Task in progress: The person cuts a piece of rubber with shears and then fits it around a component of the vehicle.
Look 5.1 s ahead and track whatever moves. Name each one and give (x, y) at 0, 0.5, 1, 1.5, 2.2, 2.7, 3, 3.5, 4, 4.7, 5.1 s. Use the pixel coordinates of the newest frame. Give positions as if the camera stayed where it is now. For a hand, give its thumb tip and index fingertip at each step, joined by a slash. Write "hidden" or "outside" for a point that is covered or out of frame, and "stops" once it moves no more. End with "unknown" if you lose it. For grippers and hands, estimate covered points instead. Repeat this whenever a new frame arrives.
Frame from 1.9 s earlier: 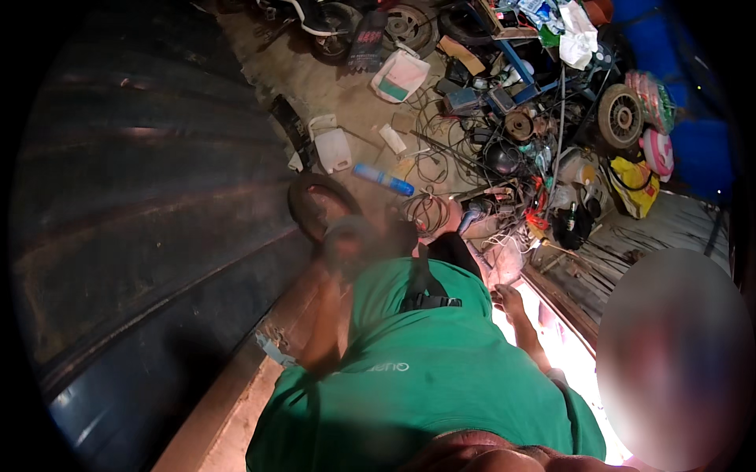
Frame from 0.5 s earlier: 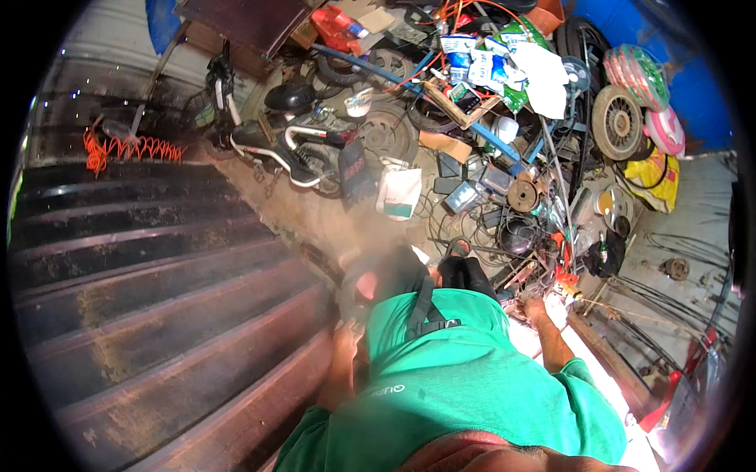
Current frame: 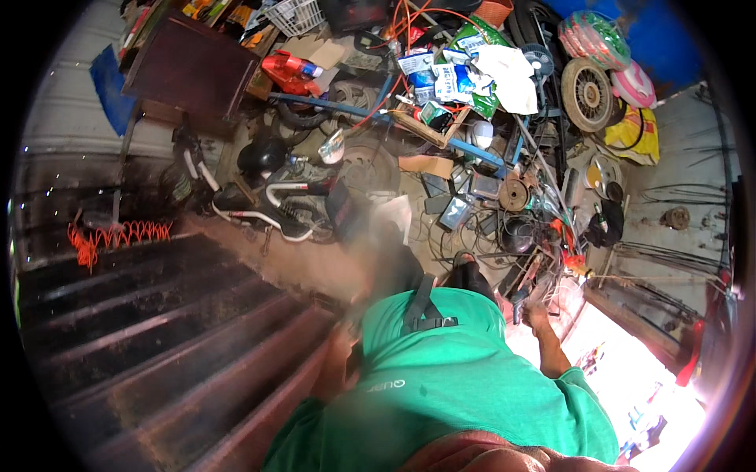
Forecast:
dark grey piece of rubber inner tube: (354, 301) (326, 269) (319, 247) (329, 244) (342, 219) (405, 173) (472, 173) (463, 173) (457, 153) (453, 132) (453, 137)
left hand: (348, 322)/(347, 319) (320, 287)/(322, 283) (308, 267)/(309, 264) (315, 259)/(316, 257) (331, 230)/(334, 228) (405, 174)/(393, 163) (471, 184)/(465, 181) (459, 156)/(466, 165) (454, 141)/(461, 155) (456, 133)/(463, 136) (456, 128)/(462, 133)
right hand: (526, 302)/(524, 305) (479, 312)/(476, 312) (453, 335)/(451, 334) (477, 312)/(471, 312) (484, 316)/(482, 318) (493, 306)/(488, 306) (487, 230)/(481, 229) (459, 171)/(469, 164) (462, 160)/(465, 161) (459, 146)/(461, 143) (464, 150)/(468, 154)

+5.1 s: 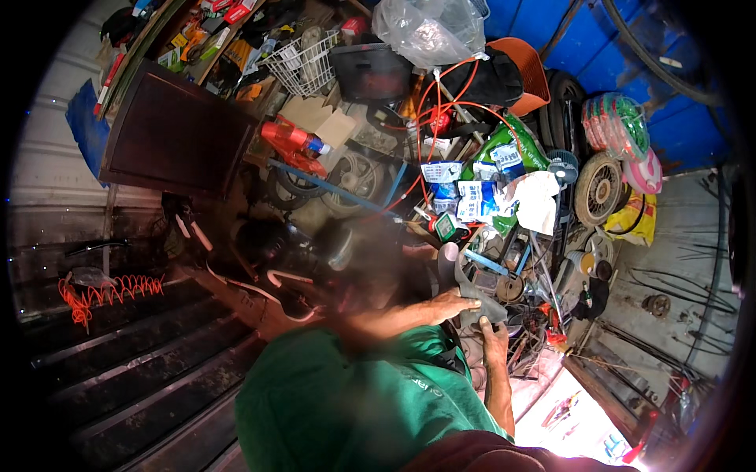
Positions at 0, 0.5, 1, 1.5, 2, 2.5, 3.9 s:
dark grey piece of rubber inner tube: (475, 302) (474, 307) (483, 305) (479, 310) (480, 320) (488, 349) (496, 393)
left hand: (480, 303)/(484, 302) (478, 311)/(461, 314) (479, 307)/(477, 307) (479, 311)/(482, 310) (473, 319)/(474, 314) (465, 343)/(466, 339) (484, 400)/(484, 386)
right hand: (483, 318)/(484, 312) (478, 326)/(479, 324) (477, 321)/(480, 309) (472, 321)/(471, 315) (476, 344)/(482, 328) (480, 379)/(486, 365) (477, 402)/(480, 388)

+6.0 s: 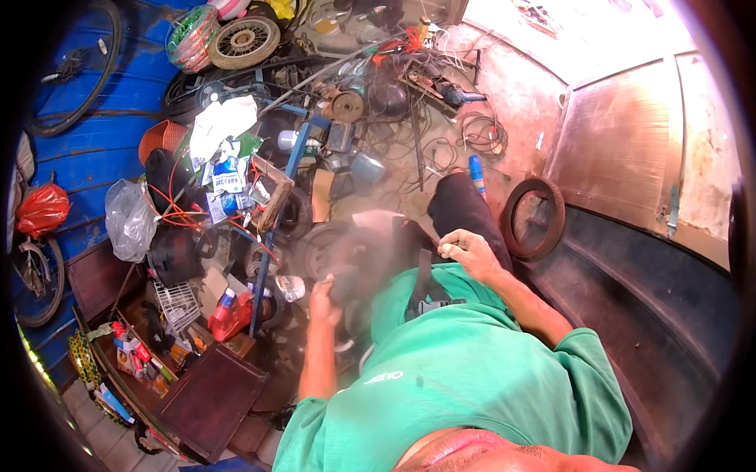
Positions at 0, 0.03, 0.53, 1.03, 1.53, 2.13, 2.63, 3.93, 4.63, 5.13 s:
dark grey piece of rubber inner tube: (351, 269) (352, 268) (405, 193) (576, 78) (603, 36) outside outside outside outside outside
left hand: (328, 277)/(339, 270) (331, 275)/(342, 269) (391, 205)/(392, 205) (577, 96)/(570, 97) (602, 37)/(601, 37) outside outside outside outside outside
right hand: (444, 247)/(441, 244) (446, 245)/(442, 242) (496, 168)/(490, 170) (583, 85)/(575, 68) (605, 32)/(604, 40) outside outside outside outside outside

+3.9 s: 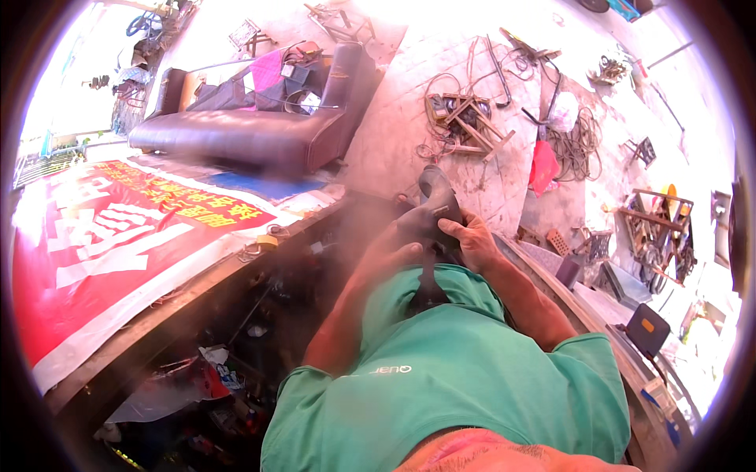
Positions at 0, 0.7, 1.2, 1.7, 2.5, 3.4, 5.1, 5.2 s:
dark grey piece of rubber inner tube: (433, 222) (429, 125) (433, 49) outside outside outside outside outside
left hand: (424, 244)/(430, 223) (426, 127)/(424, 117) (422, 46)/(427, 47) outside outside outside outside outside
right hand: (442, 220)/(435, 212) (442, 125)/(435, 124) (447, 55)/(440, 55) (447, 25)/(444, 27) (503, 47)/(500, 49) (510, 32)/(511, 36) outside outside

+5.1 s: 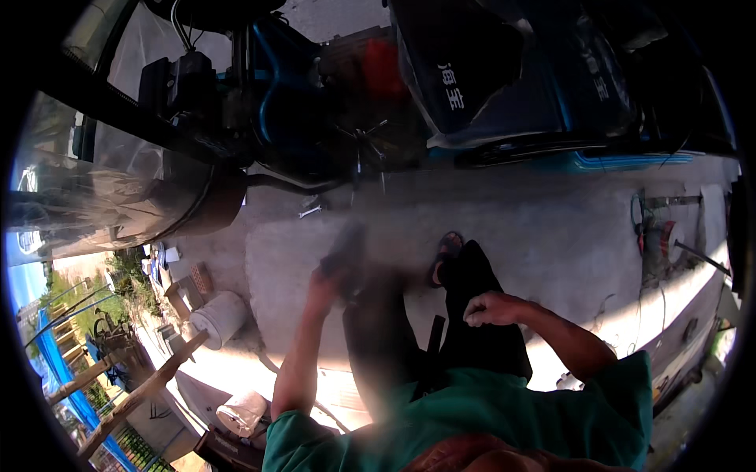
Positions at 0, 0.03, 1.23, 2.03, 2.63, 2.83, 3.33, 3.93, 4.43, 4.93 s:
dark grey piece of rubber inner tube: (345, 256) (349, 244) (335, 242) (342, 225) (357, 210) (354, 221) (358, 223) (348, 215) stops
large shears with orange loop handles: hidden hidden (354, 78) (340, 109) (377, 215) (369, 220) (372, 222) (353, 201) (353, 201) (360, 197)
left hand: (343, 270)/(344, 263) (347, 265)/(349, 259) (337, 265)/(334, 258) (337, 234)/(338, 229) (353, 213)/(353, 210) (361, 220)/(361, 216) (366, 223)/(368, 218) (345, 198)/(350, 199) (344, 198)/(349, 194) (353, 207)/(353, 200)
right hand: (472, 326)/(471, 326) (457, 302)/(456, 301) (355, 85)/(365, 77) (352, 112)/(350, 114) (377, 210)/(379, 206) (365, 213)/(367, 209) (357, 215)/(360, 207) (366, 191)/(367, 194) (374, 218)/(367, 208) (378, 220)/(367, 205)

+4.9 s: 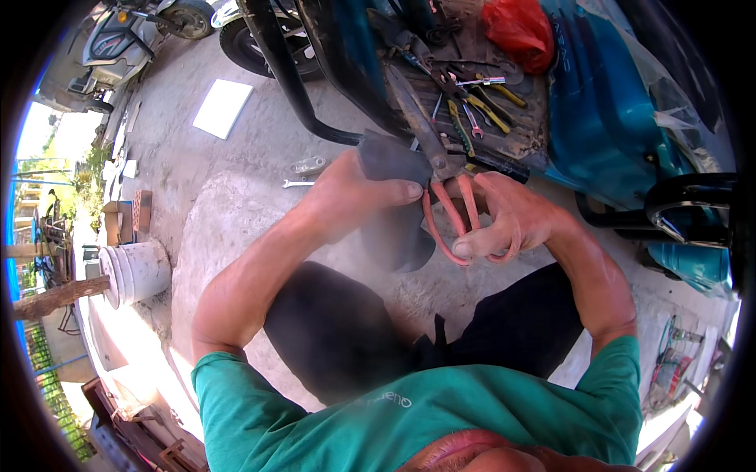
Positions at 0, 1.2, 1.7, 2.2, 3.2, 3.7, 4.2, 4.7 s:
dark grey piece of rubber inner tube: (392, 201) (387, 173) (384, 173) (390, 175) (376, 170) (375, 169) (371, 168) (378, 175)
large shears with orange loop handles: (443, 169) (459, 186) (458, 185) (454, 188) (453, 188) (450, 186) (446, 190) (452, 200)
left hand: (414, 184)/(415, 169) (385, 161)/(395, 132) (385, 161)/(391, 131) (400, 173)/(405, 140) (386, 165)/(393, 134) (384, 168)/(393, 134) (379, 172)/(386, 138) (390, 180)/(391, 150)
right hand: (465, 247)/(441, 199) (469, 254)/(449, 184) (471, 257)/(449, 191) (461, 232)/(468, 205) (461, 231)/(478, 214) (461, 231)/(476, 216) (462, 235)/(480, 224) (464, 243)/(487, 230)

